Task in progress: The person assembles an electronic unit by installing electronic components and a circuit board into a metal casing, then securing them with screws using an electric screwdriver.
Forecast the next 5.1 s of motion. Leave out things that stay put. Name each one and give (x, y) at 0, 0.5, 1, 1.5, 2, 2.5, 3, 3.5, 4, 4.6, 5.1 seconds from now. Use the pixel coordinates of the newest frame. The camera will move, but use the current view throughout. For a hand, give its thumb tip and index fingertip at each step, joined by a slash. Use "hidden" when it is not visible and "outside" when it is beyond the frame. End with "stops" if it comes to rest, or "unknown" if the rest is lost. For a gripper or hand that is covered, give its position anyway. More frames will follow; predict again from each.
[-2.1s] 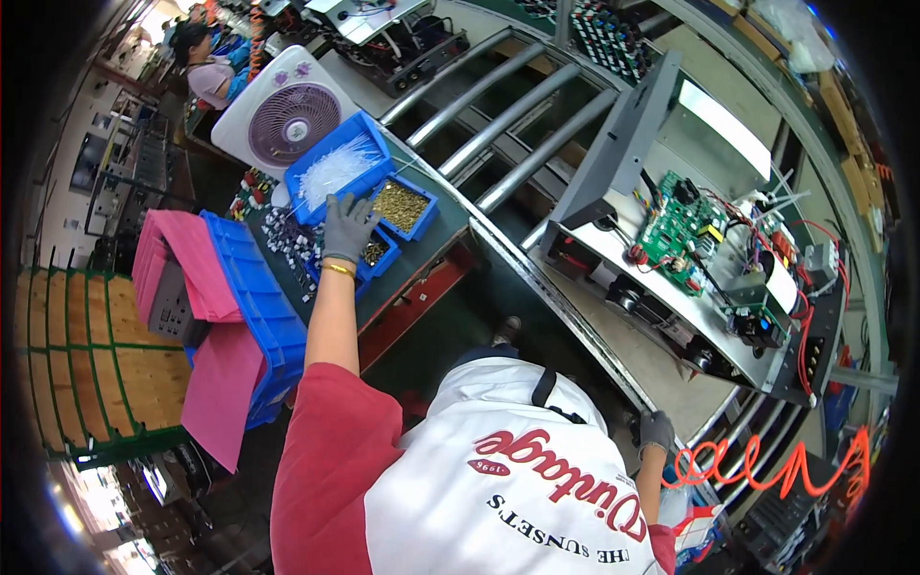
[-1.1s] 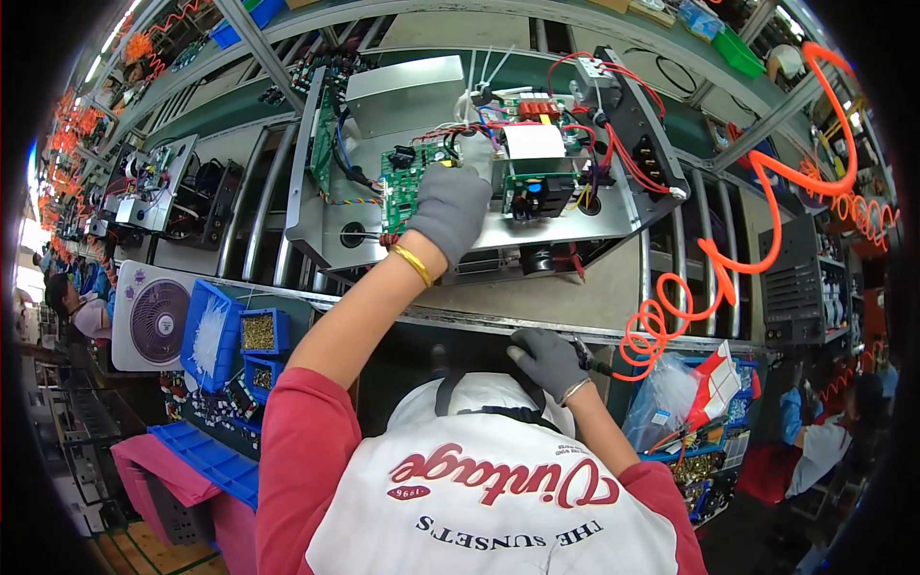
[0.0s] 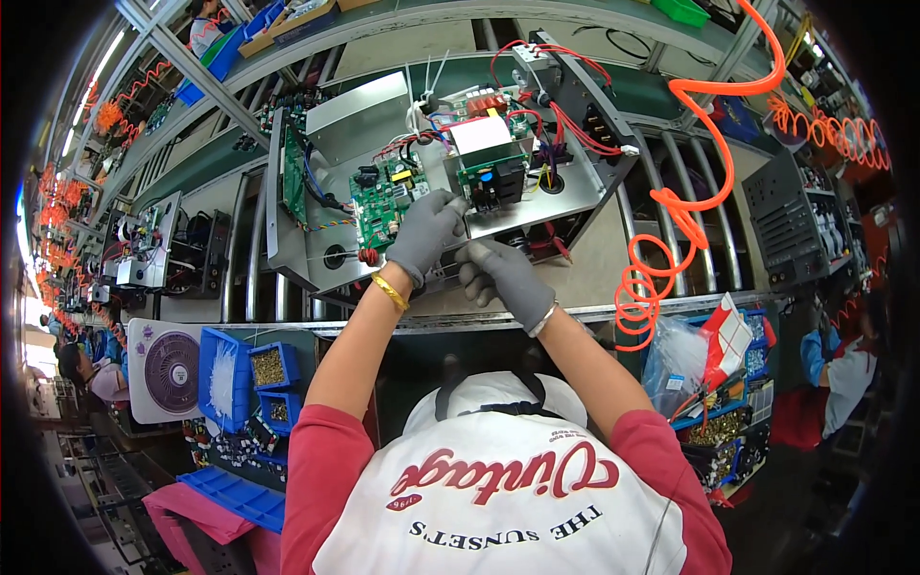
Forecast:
white cable tie: (456, 264) (480, 237) (475, 215) (471, 213) (475, 209) hidden hidden hidden hidden hidden (536, 225)
left hand: (464, 204)/(463, 210) (478, 242)/(479, 230) (464, 222)/(455, 218) (464, 220)/(458, 214) (467, 217)/(460, 209) (469, 212)/(459, 205) (472, 213)/(462, 202) (542, 217)/(529, 186) (581, 181)/(576, 175) (523, 201)/(530, 191) (538, 218)/(536, 188)
right hand: (474, 246)/(457, 258) (485, 246)/(494, 232) (517, 213)/(514, 213) (522, 209)/(517, 211) (523, 211)/(516, 211) (550, 170)/(558, 152) (542, 162)/(549, 169) (555, 196)/(559, 193) (550, 194)/(551, 191) (552, 203)/(551, 190) (542, 235)/(542, 224)

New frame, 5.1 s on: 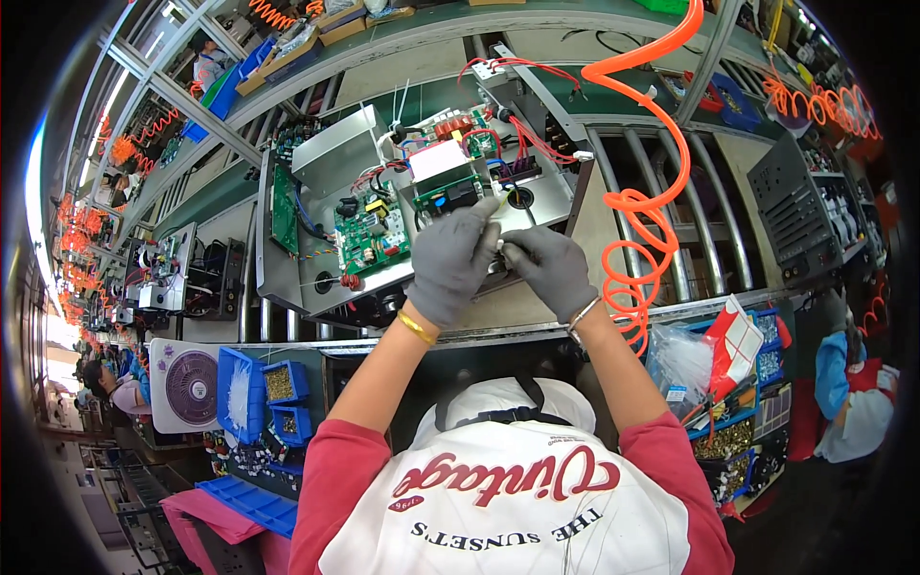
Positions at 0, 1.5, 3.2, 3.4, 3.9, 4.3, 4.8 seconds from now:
white cable tie: (499, 241) (494, 193) hidden hidden (484, 184) stops
left hand: (497, 235)/(494, 205) (520, 173)/(504, 160) (498, 188)/(511, 184) (493, 208)/(508, 205) (464, 153)/(469, 137) (471, 153)/(472, 141) (472, 160)/(479, 144)
right hand: (508, 251)/(510, 240) (498, 223)/(504, 212) (524, 197)/(526, 181) (512, 206)/(504, 199) (503, 215)/(508, 211) (499, 218)/(504, 214) (495, 213)/(502, 208)

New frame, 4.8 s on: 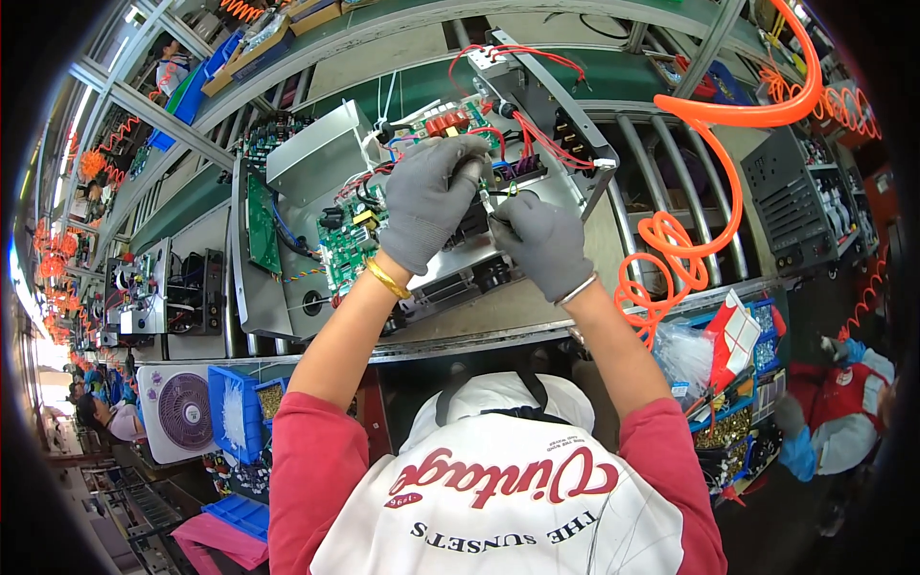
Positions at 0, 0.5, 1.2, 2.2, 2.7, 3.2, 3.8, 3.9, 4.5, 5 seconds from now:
open metal casing with circuit boards: (410, 190) (410, 190) (410, 190) (410, 190) (410, 190) (402, 192) (423, 183) (429, 180) (410, 187) (409, 193)
left hand: (476, 166)/(483, 147) (601, 177)/(599, 159) (543, 220)/(536, 207) (456, 148)/(455, 137) (458, 146)/(457, 135) (454, 151)/(453, 140) (358, 294)/(354, 283) (323, 300)/(321, 284) (318, 276)/(329, 260) (304, 277)/(326, 265)
right hand: (499, 221)/(507, 216) (503, 221)/(516, 179) (532, 198)/(514, 174) (504, 208)/(516, 207) (495, 210)/(503, 208) (491, 89)/(505, 42) (519, 86)/(510, 35) (519, 91)/(511, 34) (351, 205)/(356, 190) (311, 260)/(302, 251)

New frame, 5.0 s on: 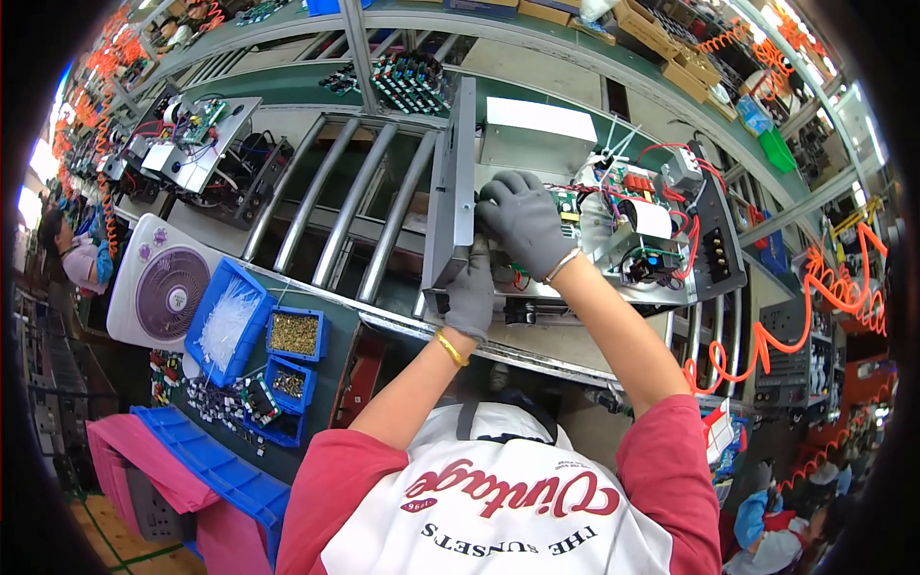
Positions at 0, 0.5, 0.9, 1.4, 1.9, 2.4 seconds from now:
left hand: (481, 232)/(496, 233) (475, 235)/(488, 241) (475, 239)/(482, 239) (470, 231)/(484, 231) (469, 227)/(476, 231) (476, 219)/(477, 216)
right hand: (489, 220)/(484, 206) (498, 237)/(486, 217) (497, 239)/(483, 223) (495, 238)/(486, 220) (493, 241)/(482, 228) (493, 231)/(486, 215)

